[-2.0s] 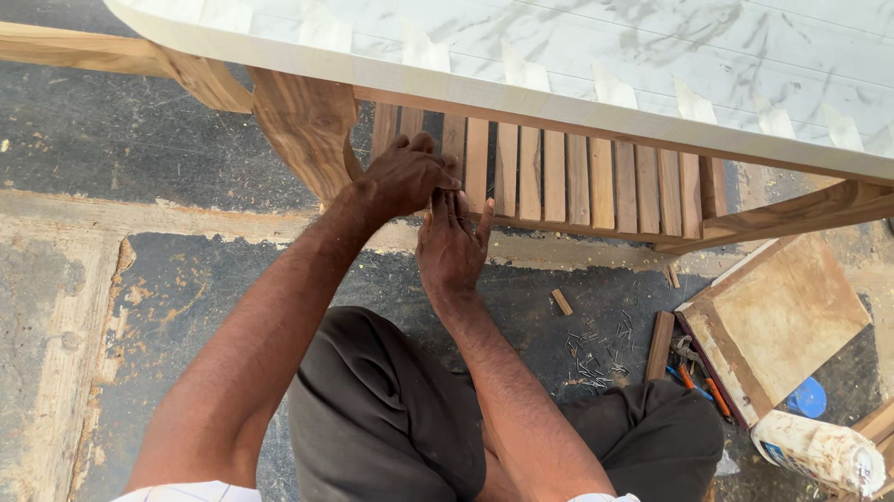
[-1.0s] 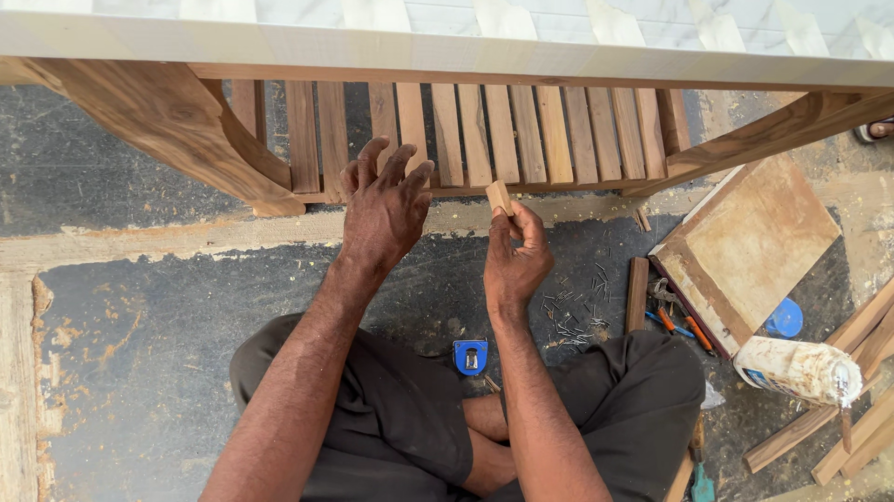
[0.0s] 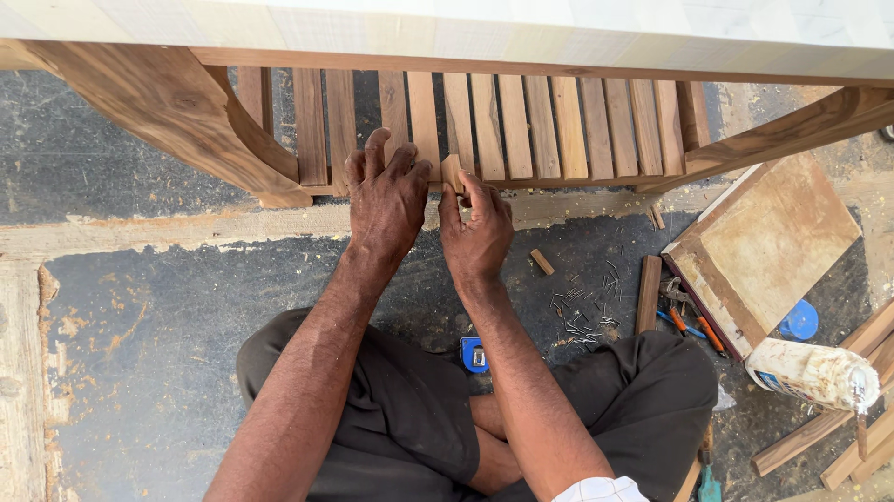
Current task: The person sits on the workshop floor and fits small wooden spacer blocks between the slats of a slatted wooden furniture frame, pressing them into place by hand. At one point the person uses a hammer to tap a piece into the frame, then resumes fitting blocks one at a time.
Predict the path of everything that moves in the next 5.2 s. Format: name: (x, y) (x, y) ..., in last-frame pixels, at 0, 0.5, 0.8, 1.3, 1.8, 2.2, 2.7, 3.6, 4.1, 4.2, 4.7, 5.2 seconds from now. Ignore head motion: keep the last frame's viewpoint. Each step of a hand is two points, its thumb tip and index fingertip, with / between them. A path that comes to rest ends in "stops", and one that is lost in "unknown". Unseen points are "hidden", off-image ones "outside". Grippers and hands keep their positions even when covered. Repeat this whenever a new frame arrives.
small wooden spacer block: (451, 173) (449, 167) (450, 183) (435, 176) (419, 169) (414, 160) (420, 163) (383, 160) stops
brown wooden slat: (341, 121) (341, 121) (341, 121) (341, 121) (341, 121) (341, 121) (341, 121) (326, 74) (327, 71) (325, 69) (322, 47) (338, 58)
left hand: (420, 184)/(420, 172) (429, 179)/(427, 174) (408, 163)/(425, 177) (396, 213)/(431, 120) (403, 204)/(433, 115) (401, 199)/(431, 116) (400, 205)/(429, 117) (397, 149)/(416, 97) (399, 149)/(410, 114) (400, 142)/(412, 110) (397, 138)/(413, 114) (400, 128)/(410, 108)
right hand: (447, 192)/(461, 175) (443, 186)/(457, 172) (444, 204)/(462, 183) (415, 189)/(429, 183) (408, 193)/(431, 166) (411, 201)/(412, 169) (414, 208)/(410, 173) (388, 194)/(388, 168) (376, 192)/(373, 158) (384, 202)/(371, 161) (422, 188)/(372, 150) (422, 173)/(415, 169)

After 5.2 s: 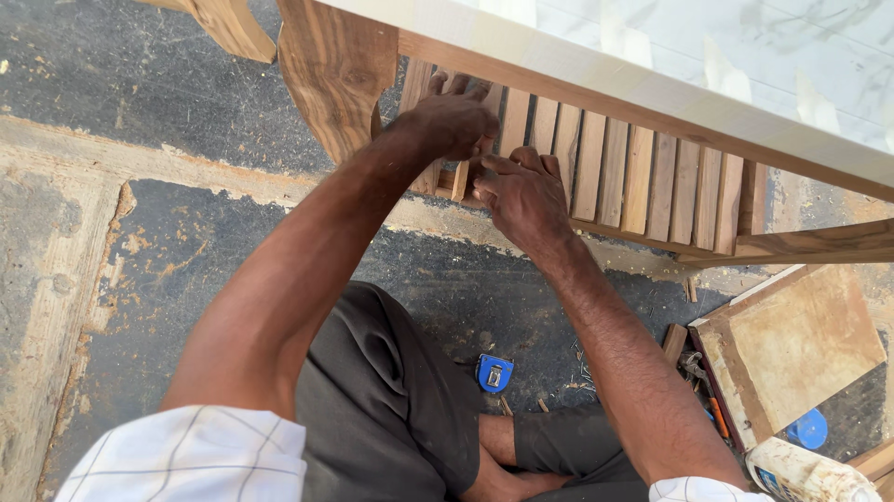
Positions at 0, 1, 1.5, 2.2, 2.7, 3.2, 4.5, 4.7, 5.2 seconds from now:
small wooden spacer block: (574, 306) (574, 306) (574, 306) (574, 306) (574, 306) (574, 306) (564, 365) (563, 373) (598, 390)
brown wooden slat: (454, 81) (451, 117) (452, 124) stops
left hand: (476, 153)/(489, 138) (433, 189)/(433, 139) (440, 145)/(430, 121) (435, 145)/(434, 136) (450, 270)/(443, 271) (434, 250)/(425, 236) (585, 372)/(600, 358) (593, 375)/(604, 365) (639, 422)/(651, 401)
right hand: (485, 198)/(480, 193) (482, 201)/(476, 189) (479, 201)/(475, 192) (481, 199)/(476, 190) (479, 197)/(476, 186) (506, 346)/(503, 333) (597, 387)/(583, 374) (596, 419)/(592, 394) (628, 455)/(635, 441)

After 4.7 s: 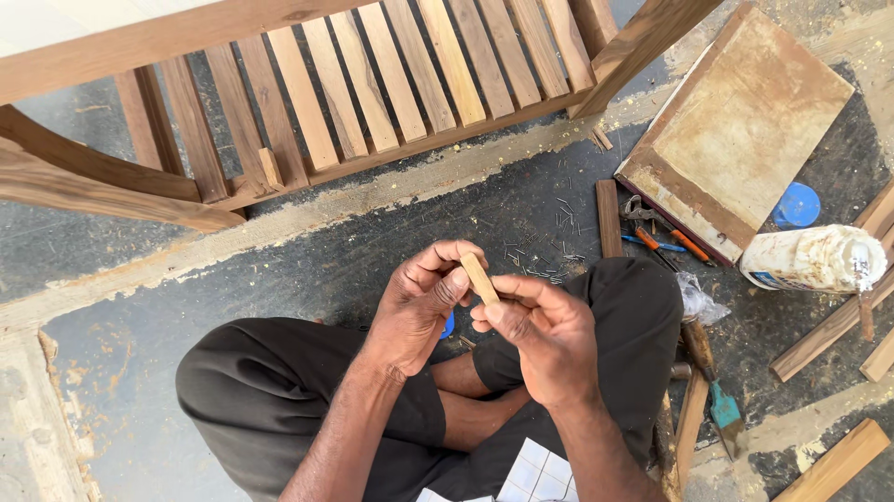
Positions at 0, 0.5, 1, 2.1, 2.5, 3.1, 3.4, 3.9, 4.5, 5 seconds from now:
small wooden spacer block: (479, 279) (505, 284) (346, 302) (517, 218) (580, 185) (593, 195) (579, 206) (532, 213) (603, 274) (626, 260)
chisel with wooden handle and teal blade: (717, 390) (717, 390) (717, 390) (717, 390) (717, 390) (717, 390) (717, 390) (717, 390) (703, 370) (736, 397)
stained rectangular board: (738, 132) (738, 132) (738, 132) (738, 132) (738, 132) (738, 132) (738, 132) (705, 185) (745, 211) (745, 211)
orange-handled pincers: (661, 229) (661, 229) (661, 229) (661, 229) (686, 250) (664, 335) stops
small clear plastic bag: (701, 300) (701, 300) (701, 300) (701, 300) (701, 300) (701, 300) (701, 300) (705, 328) (708, 359) (700, 378)
left hand: (465, 272)/(480, 255) (504, 296)/(518, 269) (375, 321)/(378, 295) (531, 216)/(525, 203) (593, 183)/(589, 177) (606, 189)/(601, 179) (593, 203)/(589, 195) (543, 211)/(538, 200) (622, 266)/(618, 264) (642, 255)/(635, 236)
right hand: (500, 310)/(494, 288) (519, 331)/(522, 315) (754, 408)/(750, 402) (670, 385)/(667, 363) (601, 270)/(596, 232) (671, 241)/(711, 219) (687, 218)/(718, 196) (623, 283)/(674, 271) (674, 382)/(676, 363) (712, 421)/(714, 390)

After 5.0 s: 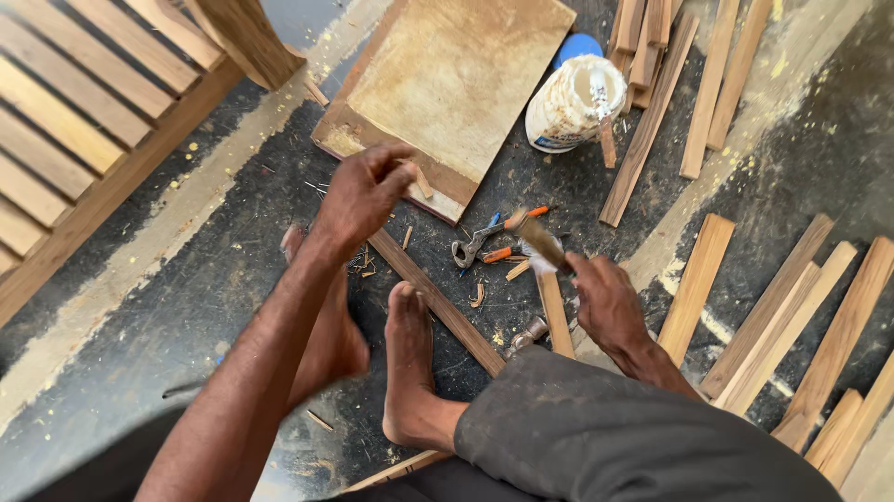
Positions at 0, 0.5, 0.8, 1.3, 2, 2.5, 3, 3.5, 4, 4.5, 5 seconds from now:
chisel with wooden handle and teal blade: (562, 262) (460, 249) (489, 203) (471, 82) (459, 114) (467, 104) (459, 99) (460, 108) (463, 110) (463, 110) (463, 92)
hammer with wooden handle: (528, 336) (528, 336) (528, 336) (528, 336) (608, 335) (624, 309) (692, 186) (682, 124) (573, 130) (616, 118) (715, 139)
left hand: (410, 174)/(406, 155) (449, 190)/(455, 194) (476, 161)/(435, 141) (523, 120)/(514, 90) (520, 131)/(514, 95) (521, 126)/(515, 91) (508, 123)/(504, 85) (514, 131)/(507, 82) (504, 129)/(514, 90) (505, 139)/(506, 100) (500, 113)/(485, 101)
right hand: (584, 285)/(572, 255) (448, 290)/(479, 262) (480, 261)/(490, 235) (543, 342)/(565, 326) (590, 370)/(597, 362) (615, 344)/(622, 337) (677, 220)/(699, 186) (671, 188)/(679, 163) (608, 180)/(630, 117) (582, 174)/(594, 117) (703, 168)/(698, 175)

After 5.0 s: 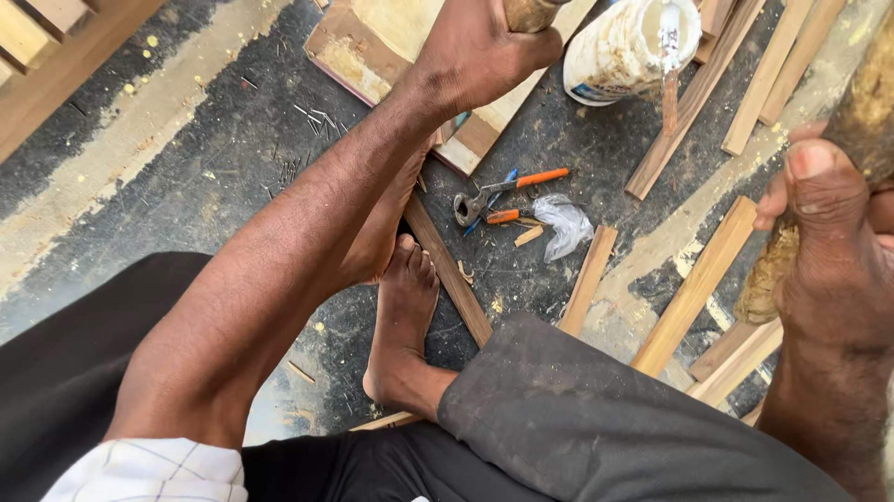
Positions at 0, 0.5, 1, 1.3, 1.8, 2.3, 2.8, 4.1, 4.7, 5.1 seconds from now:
small wooden spacer block: hidden hidden hidden hidden hidden hidden hidden hidden outside (241, 134)
chisel with wooden handle and teal blade: (527, 17) (561, 45) (556, 35) (542, 45) (517, 64) (528, 47) (532, 51) (588, 242) (607, 245) (620, 246)
hammer with wooden handle: (859, 132) (854, 120) (837, 176) (849, 110) (761, 125) (744, 122) (777, 119) (632, 275) hidden hidden
left hand: (548, 51)/(531, 32) (563, 69)/(578, 32) (565, 75)/(572, 26) (551, 78)/(562, 56) (536, 98)/(541, 80) (543, 91)/(568, 52) (546, 82)/(562, 49) (433, 82)/(405, 71) outside (215, 131)/(235, 123)
right hand: (804, 162)/(788, 168) (794, 170)/(775, 172) (803, 170)/(793, 154) (706, 167)/(726, 134) (723, 181)/(770, 108) (700, 182)/(771, 112) (732, 190)/(821, 124) (602, 295)/(619, 271) (570, 290)/(531, 276) (551, 149)/(548, 122)

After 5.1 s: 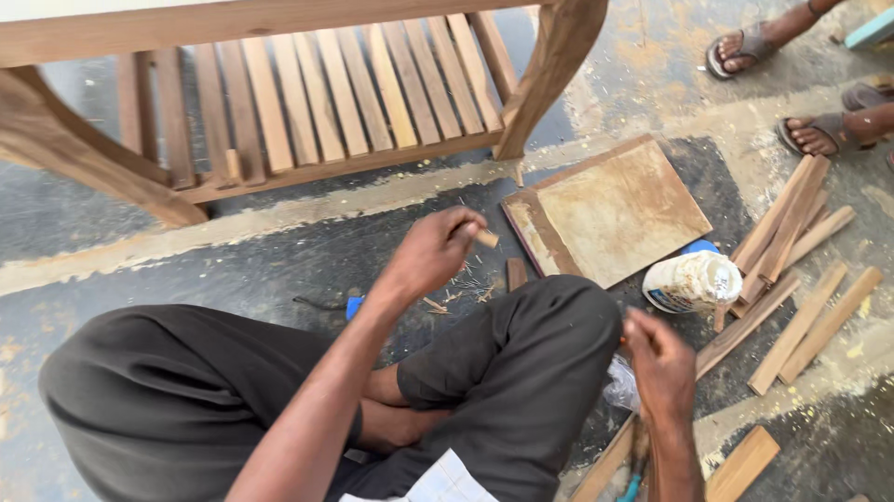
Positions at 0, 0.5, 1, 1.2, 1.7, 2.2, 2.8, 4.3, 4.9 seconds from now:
small wooden spacer block: (483, 236) (494, 159) (473, 156) (471, 156) (470, 157) (467, 158) (472, 159) (447, 158) (446, 154)
left hand: (475, 229)/(481, 230) (457, 150)/(451, 123) (452, 164)/(451, 148) (450, 165)/(448, 149) (447, 164)/(448, 151) (442, 152)/(447, 158) (426, 157)/(448, 153) (414, 156)/(447, 150) (427, 155)/(446, 147)
right hand: (630, 325)/(630, 311) (499, 169)/(495, 169) (478, 164)/(475, 168) (477, 162)/(473, 168) (474, 163)/(471, 168) (470, 150)/(466, 169) (481, 150)/(470, 168) (451, 155)/(445, 174) (453, 152)/(445, 175)

